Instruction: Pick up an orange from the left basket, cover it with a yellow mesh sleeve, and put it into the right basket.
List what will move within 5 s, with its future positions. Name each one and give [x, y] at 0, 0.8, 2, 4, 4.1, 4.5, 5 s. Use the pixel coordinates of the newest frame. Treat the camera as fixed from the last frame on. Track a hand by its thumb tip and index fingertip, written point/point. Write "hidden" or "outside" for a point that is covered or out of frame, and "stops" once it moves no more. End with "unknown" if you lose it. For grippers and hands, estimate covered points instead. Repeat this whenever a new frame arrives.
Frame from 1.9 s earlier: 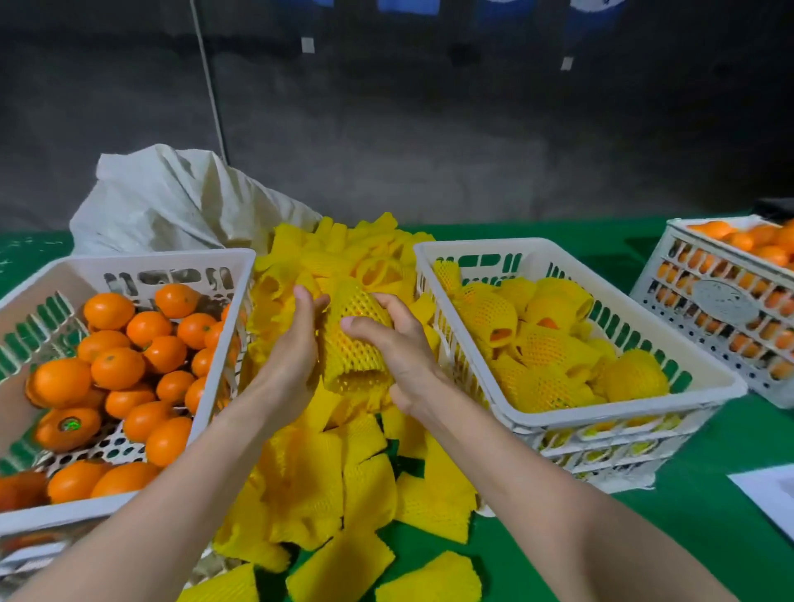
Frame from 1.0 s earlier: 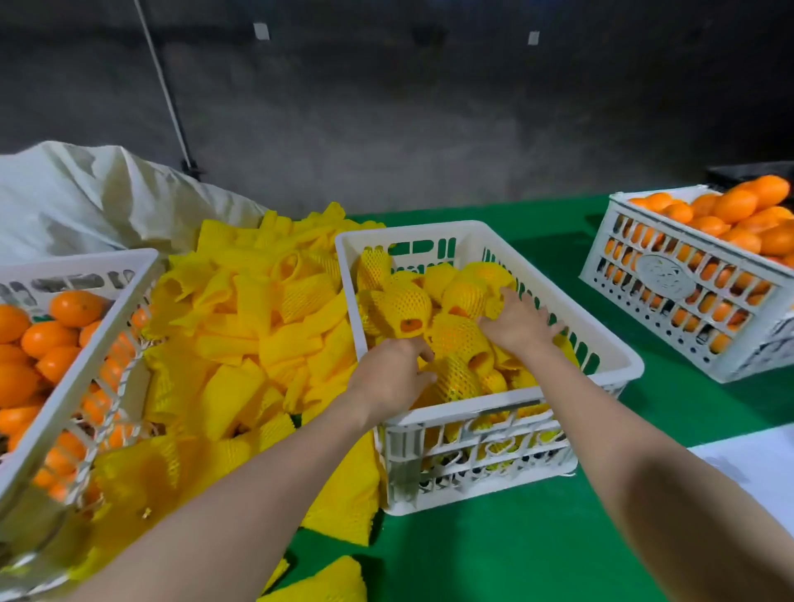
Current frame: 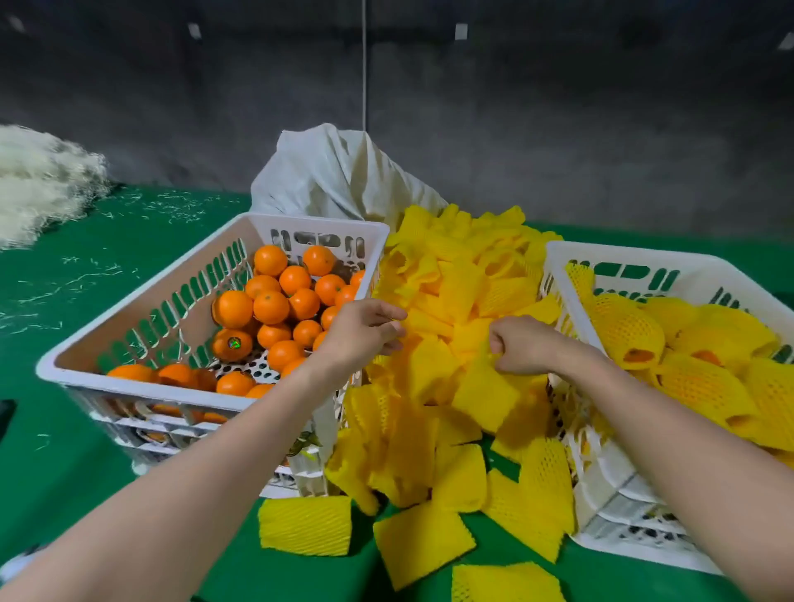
yellow mesh sleeve: [486, 392] [273, 343] [334, 338] [460, 356] [458, 354] [473, 350] [487, 352]
orange: [233, 309] [229, 303] [319, 267] [459, 359] [458, 356] [475, 352] [487, 355]
left hand: [398, 321]/[405, 316] [237, 277]/[249, 264] [302, 232]/[342, 246] [429, 321]/[447, 338] [424, 321]/[436, 334] [435, 297]/[434, 332] [462, 291]/[479, 328]
right hand: [501, 359]/[500, 357] [292, 315]/[287, 289] [328, 301]/[315, 297] unknown

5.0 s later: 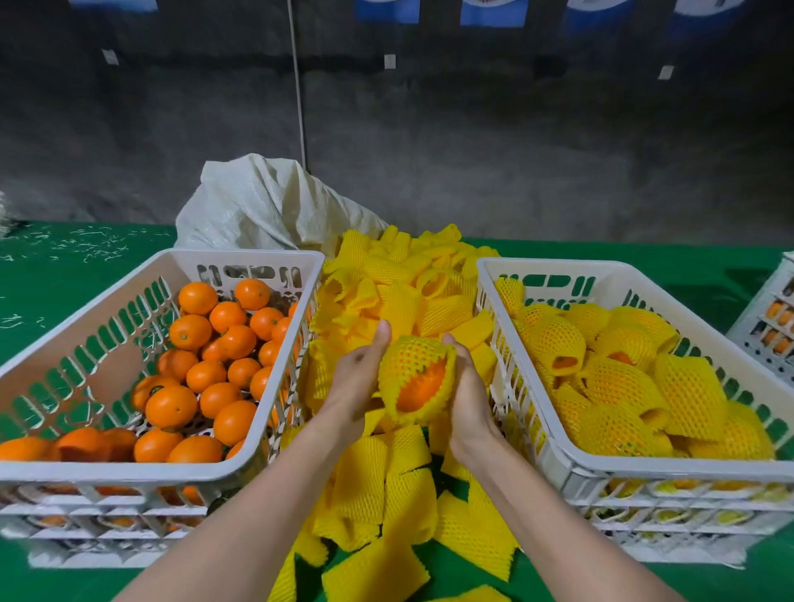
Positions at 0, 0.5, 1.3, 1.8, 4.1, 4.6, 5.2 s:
yellow mesh sleeve: [417, 379] [415, 403] [568, 345] [529, 291] [510, 299] stops
orange: [418, 381] [414, 406] [573, 344] [532, 293] [506, 296] stops
yellow mesh sleeve: hidden hidden hidden hidden [240, 349] [250, 342] [358, 386]
orange: [236, 422] [236, 422] hidden hidden [234, 314] [273, 285] [368, 313]
left hand: [386, 319]/[409, 354] [439, 403]/[442, 386] [525, 316]/[537, 319] [543, 345]/[547, 323] [223, 307]/[233, 300] [262, 276]/[294, 300] [360, 310]/[360, 285]
right hand: [443, 336]/[419, 338] [440, 344]/[454, 374] [555, 341]/[591, 307] [528, 287]/[553, 267] [262, 381]/[251, 350] [257, 327]/[260, 308] [372, 361]/[385, 349]

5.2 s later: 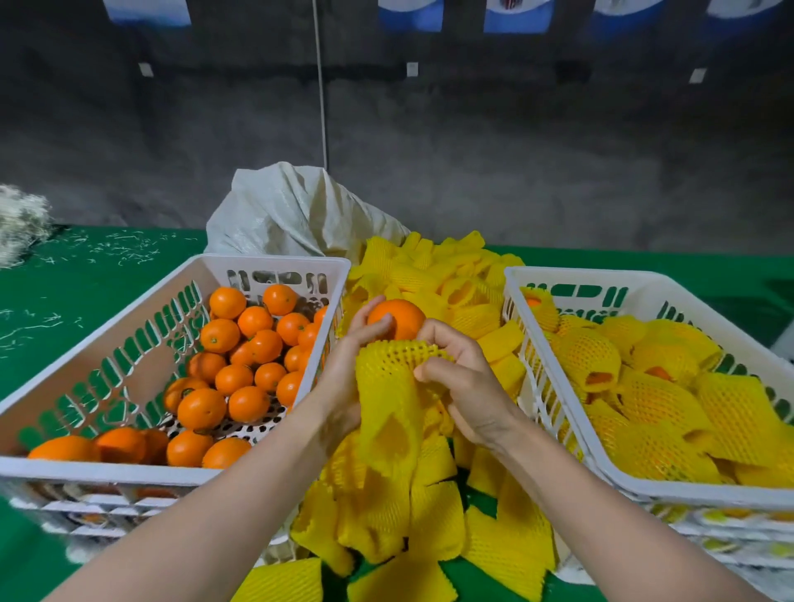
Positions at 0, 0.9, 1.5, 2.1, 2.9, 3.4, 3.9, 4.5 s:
yellow mesh sleeve: [392, 397] [426, 378] [440, 380] [437, 384] [437, 396] [457, 389] [499, 370] [647, 317]
orange: [397, 321] [385, 338] [414, 333] [431, 375] [437, 401] [457, 389] [500, 370] [649, 317]
left hand: [394, 320]/[392, 294] [414, 347]/[383, 308] [408, 326]/[421, 325] [408, 325]/[435, 346] [418, 325]/[418, 355] [470, 337]/[483, 362] [506, 349]/[515, 349] [610, 366]/[607, 366]
right hand: [409, 373]/[422, 362] [442, 349]/[418, 346] [453, 347]/[446, 354] [449, 337]/[438, 347] [452, 354]/[423, 365] [469, 349]/[465, 369] [507, 373]/[526, 322] [626, 323]/[646, 293]

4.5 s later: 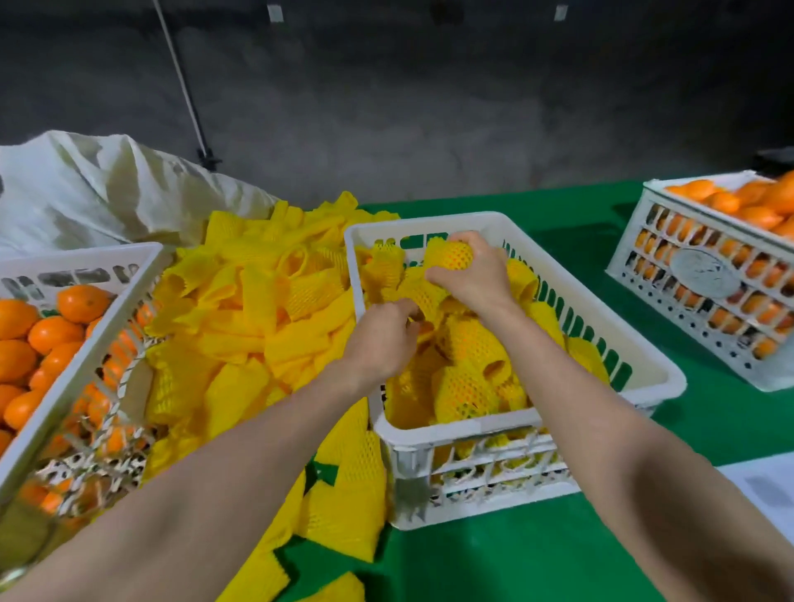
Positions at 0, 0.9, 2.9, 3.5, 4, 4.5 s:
yellow mesh sleeve: [447, 261] [416, 271] stops
orange: [449, 259] [421, 272] stops
yellow mesh sleeve: [269, 509] [269, 509] outside outside [148, 407] [197, 384]
orange: outside outside outside outside [69, 346] [138, 369]
left hand: [413, 317]/[415, 317] [256, 328]/[265, 315] outside outside/[7, 320] [109, 325]/[123, 314] [167, 341]/[193, 323]
right hand: [426, 270]/[446, 235] [243, 311]/[244, 311] outside outside [115, 354]/[87, 358] [208, 342]/[204, 354]

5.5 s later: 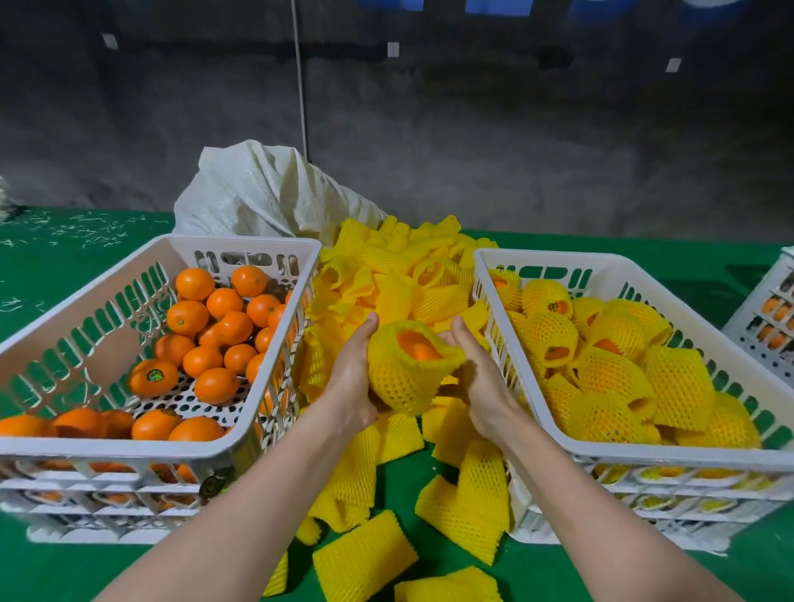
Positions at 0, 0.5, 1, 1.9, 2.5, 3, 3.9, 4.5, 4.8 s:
yellow mesh sleeve: [411, 365] [420, 378] [432, 373] [569, 333] [575, 262] [554, 291] [584, 312] stops
orange: [413, 357] [423, 379] [436, 376] [567, 341] [577, 264] [556, 292] [587, 311] stops
yellow mesh sleeve: hidden hidden hidden hidden hidden hidden [344, 340] [196, 340] [199, 324]
left hand: [376, 309]/[409, 328] [381, 319]/[375, 365] [398, 314]/[408, 347] [525, 308]/[540, 322] [569, 344]/[563, 328] [552, 329]/[563, 332] [262, 314]/[268, 315] [207, 307]/[198, 285] [159, 323]/[155, 328]
right hand: [444, 317]/[408, 338] [422, 327]/[413, 348] [443, 328]/[415, 340] [557, 319]/[569, 311] [557, 263]/[586, 252] [542, 277]/[555, 266] [349, 353]/[354, 350] [205, 299]/[216, 298] [204, 307]/[200, 310]

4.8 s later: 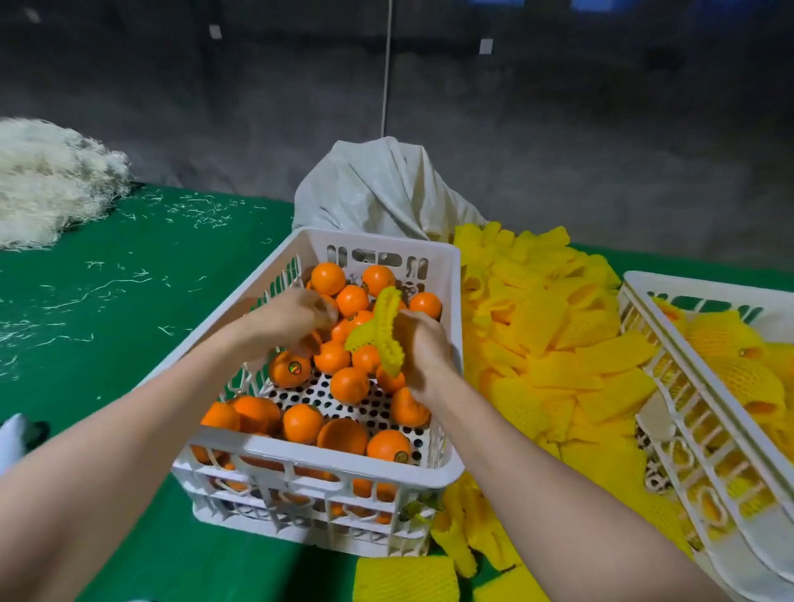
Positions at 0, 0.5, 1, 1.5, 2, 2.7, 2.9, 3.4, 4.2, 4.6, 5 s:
yellow mesh sleeve: [382, 330] [373, 352] [386, 346] [465, 369] [506, 333] [451, 370] [450, 360] [465, 365] [484, 356] [533, 417] [531, 528]
orange with sticker: [256, 416] [251, 410] [323, 351] [429, 315] [451, 336] [369, 314] stops
left hand: [341, 323]/[334, 327] [278, 428]/[267, 403] [331, 321]/[334, 335] [428, 296]/[439, 299] [461, 318]/[460, 312] [337, 290]/[397, 315] [338, 287]/[394, 310] stops
right hand: [389, 313]/[383, 315] [367, 332]/[370, 340] [379, 323]/[356, 324] [459, 340]/[462, 332] [532, 322]/[525, 314] [470, 336]/[478, 340] [473, 328]/[479, 333] [484, 323]/[483, 327] [498, 359]/[502, 342] [544, 416]/[545, 389] [543, 517]/[538, 493]

